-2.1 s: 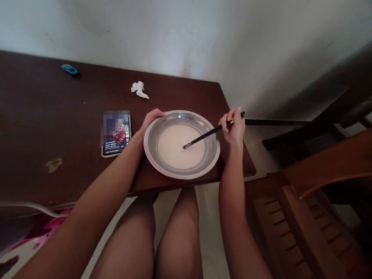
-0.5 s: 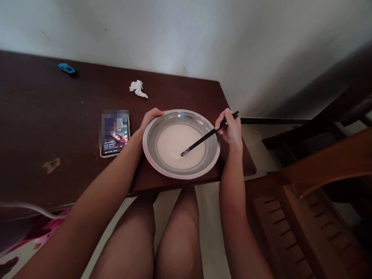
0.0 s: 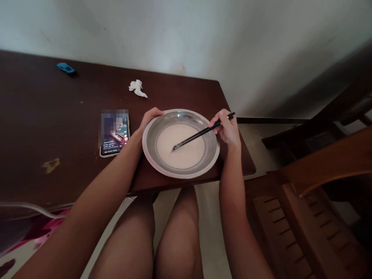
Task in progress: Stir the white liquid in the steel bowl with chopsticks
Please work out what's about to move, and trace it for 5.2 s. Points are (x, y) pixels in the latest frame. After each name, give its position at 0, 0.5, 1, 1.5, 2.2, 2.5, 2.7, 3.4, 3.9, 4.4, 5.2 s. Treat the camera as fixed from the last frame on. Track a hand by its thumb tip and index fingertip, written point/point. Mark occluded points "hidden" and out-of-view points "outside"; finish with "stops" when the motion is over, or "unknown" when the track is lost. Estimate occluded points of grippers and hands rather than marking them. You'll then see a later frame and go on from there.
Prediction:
pair of black chopsticks: (204, 132) (207, 126) (212, 129) (207, 133) (211, 132) (213, 129) (206, 129) (205, 132) (208, 125) (213, 127) (213, 129)
right hand: (220, 109)/(217, 121) (228, 105)/(220, 118) (232, 103)/(222, 118) (224, 107)/(217, 120) (227, 107)/(220, 118) (231, 105)/(221, 118) (224, 108)/(217, 119) (224, 106)/(217, 119) (229, 104)/(219, 117) (235, 103)/(223, 118) (234, 103)/(222, 120)

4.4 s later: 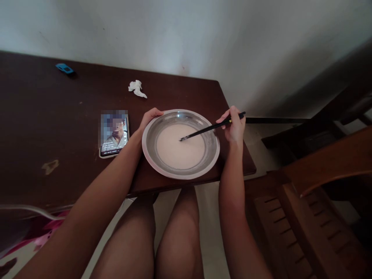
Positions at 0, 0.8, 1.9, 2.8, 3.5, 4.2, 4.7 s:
pair of black chopsticks: (213, 127) (213, 130) (213, 129) (207, 130) (205, 130) (205, 132) (210, 128)
right hand: (235, 103)/(223, 118) (234, 103)/(222, 120) (231, 104)/(222, 120) (226, 107)/(219, 121) (225, 108)/(218, 122) (224, 108)/(217, 123) (231, 105)/(220, 121)

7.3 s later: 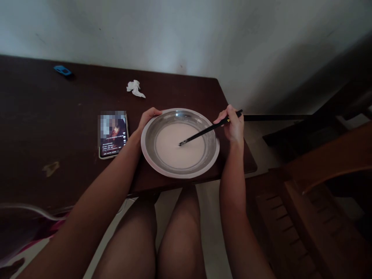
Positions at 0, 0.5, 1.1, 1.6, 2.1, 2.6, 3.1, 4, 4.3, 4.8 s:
pair of black chopsticks: (211, 128) (205, 132) (209, 124) (209, 130) (203, 131) (205, 126) (211, 128) (204, 132) (209, 130) (204, 131)
right hand: (231, 102)/(220, 120) (223, 106)/(216, 122) (230, 102)/(220, 118) (229, 103)/(219, 121) (220, 107)/(214, 123) (224, 105)/(216, 121) (229, 103)/(220, 120) (221, 107)/(215, 122) (228, 103)/(218, 122) (221, 107)/(215, 122)

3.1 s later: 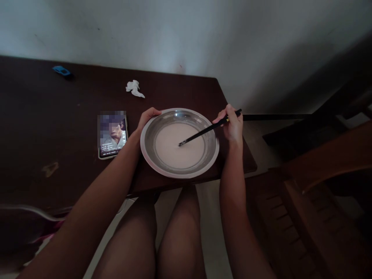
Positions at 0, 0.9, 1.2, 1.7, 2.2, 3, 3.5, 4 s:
pair of black chopsticks: (210, 128) (204, 132) (209, 130) (203, 131) (207, 125) (210, 125) (209, 130) (205, 129)
right hand: (229, 102)/(220, 120) (221, 107)/(215, 122) (228, 103)/(217, 122) (221, 107)/(215, 122) (228, 103)/(218, 120) (231, 102)/(220, 120) (230, 103)/(219, 121) (224, 105)/(218, 121)

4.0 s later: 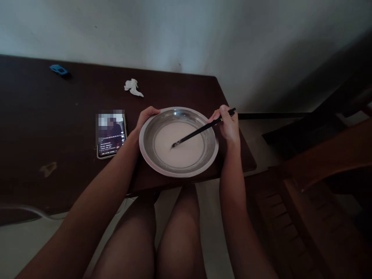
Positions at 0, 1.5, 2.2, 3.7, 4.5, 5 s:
pair of black chopsticks: (204, 128) (210, 128) (212, 125) (207, 122) (209, 123) (205, 128)
right hand: (223, 104)/(217, 120) (231, 101)/(220, 119) (236, 101)/(221, 118) (231, 103)/(217, 118) (232, 99)/(219, 117) (226, 103)/(216, 120)

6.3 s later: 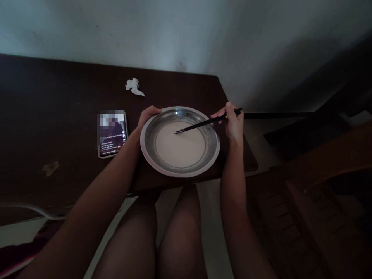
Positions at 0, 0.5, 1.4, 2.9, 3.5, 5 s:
pair of black chopsticks: (209, 122) (209, 127) (203, 124) (202, 125) (206, 128) (200, 127)
right hand: (232, 101)/(218, 117) (230, 101)/(218, 119) (222, 104)/(214, 119) (218, 105)/(214, 121) (224, 102)/(216, 121) (219, 105)/(213, 121)

